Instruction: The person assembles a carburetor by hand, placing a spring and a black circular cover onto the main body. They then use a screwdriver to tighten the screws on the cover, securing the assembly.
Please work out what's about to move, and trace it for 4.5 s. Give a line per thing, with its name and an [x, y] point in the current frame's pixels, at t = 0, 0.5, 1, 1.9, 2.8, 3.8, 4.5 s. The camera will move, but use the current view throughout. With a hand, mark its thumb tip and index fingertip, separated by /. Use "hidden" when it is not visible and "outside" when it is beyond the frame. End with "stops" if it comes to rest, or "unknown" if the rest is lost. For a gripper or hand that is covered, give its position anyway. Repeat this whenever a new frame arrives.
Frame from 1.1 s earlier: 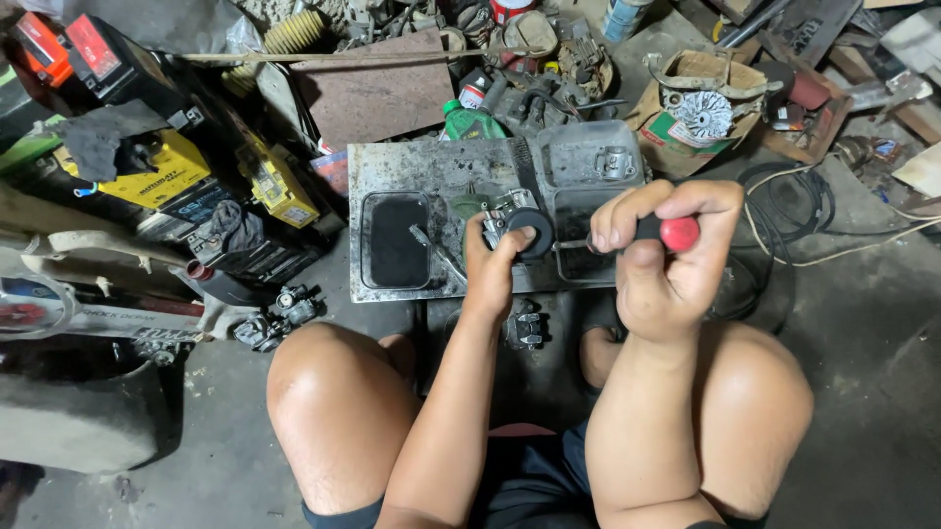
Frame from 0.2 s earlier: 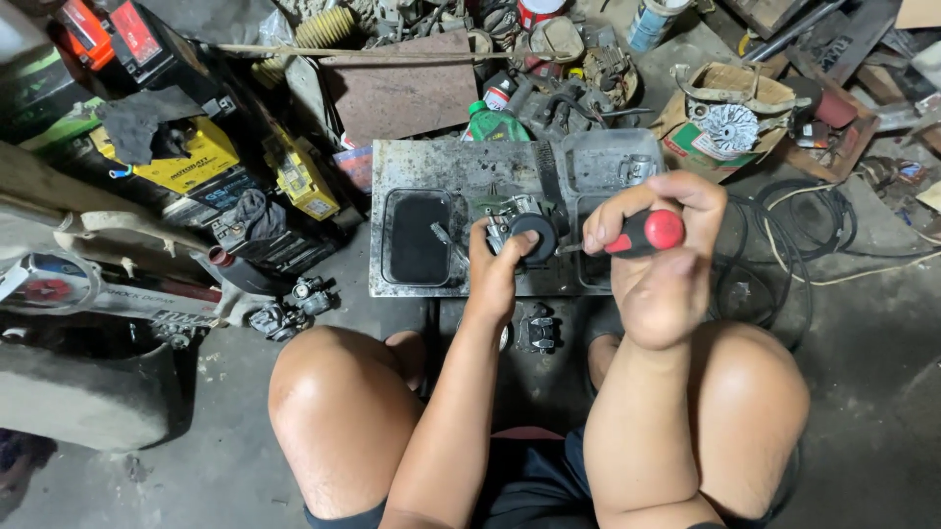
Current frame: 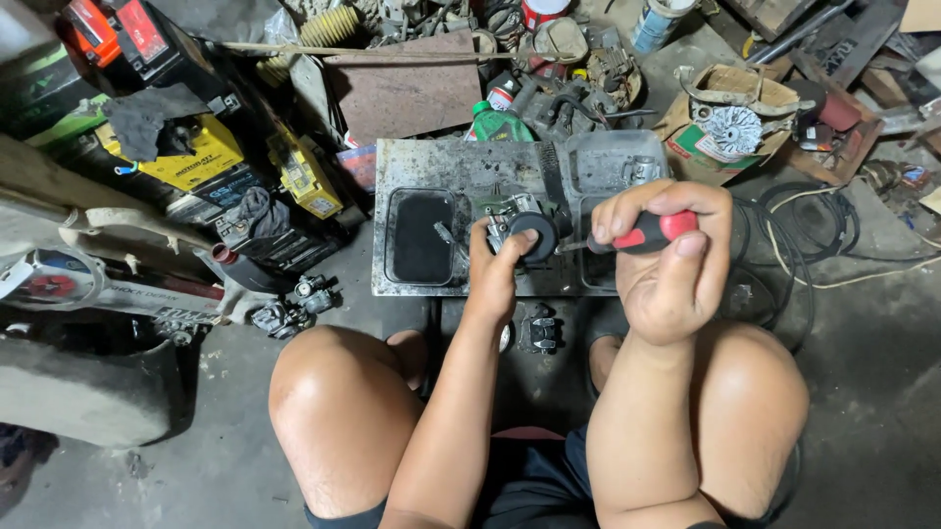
right hand: [710, 233]/[658, 201] [658, 244]/[654, 207] [625, 247]/[667, 208] [647, 239]/[661, 202] [665, 243]/[642, 206] [624, 240]/[651, 198] [640, 246]/[632, 199]

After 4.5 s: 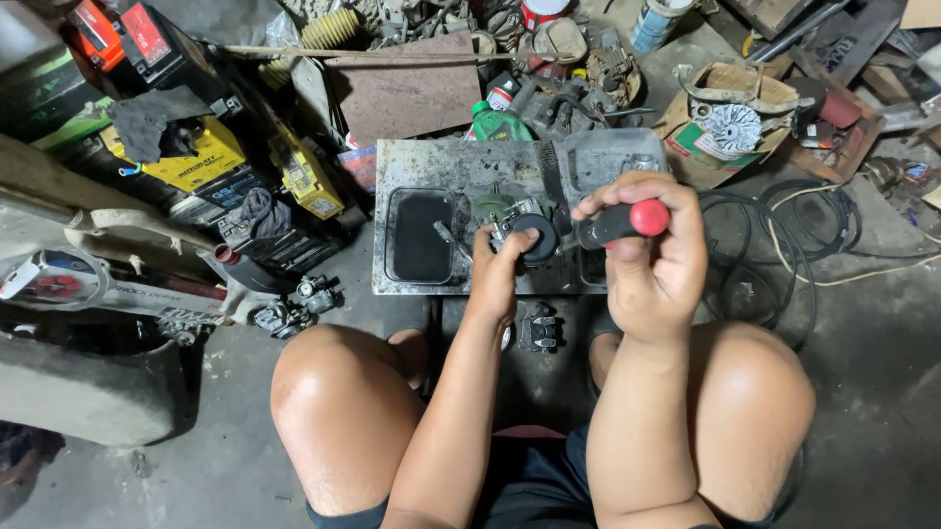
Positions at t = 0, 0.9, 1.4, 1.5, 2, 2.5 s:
red and black screwdriver: [613, 226] [618, 222] [641, 230] [639, 232] [634, 253] [640, 236]
right hand: [631, 242]/[625, 196] [621, 228]/[635, 190] [646, 230]/[672, 201] [652, 236]/[663, 205] [687, 271]/[622, 242] [677, 230]/[638, 209]

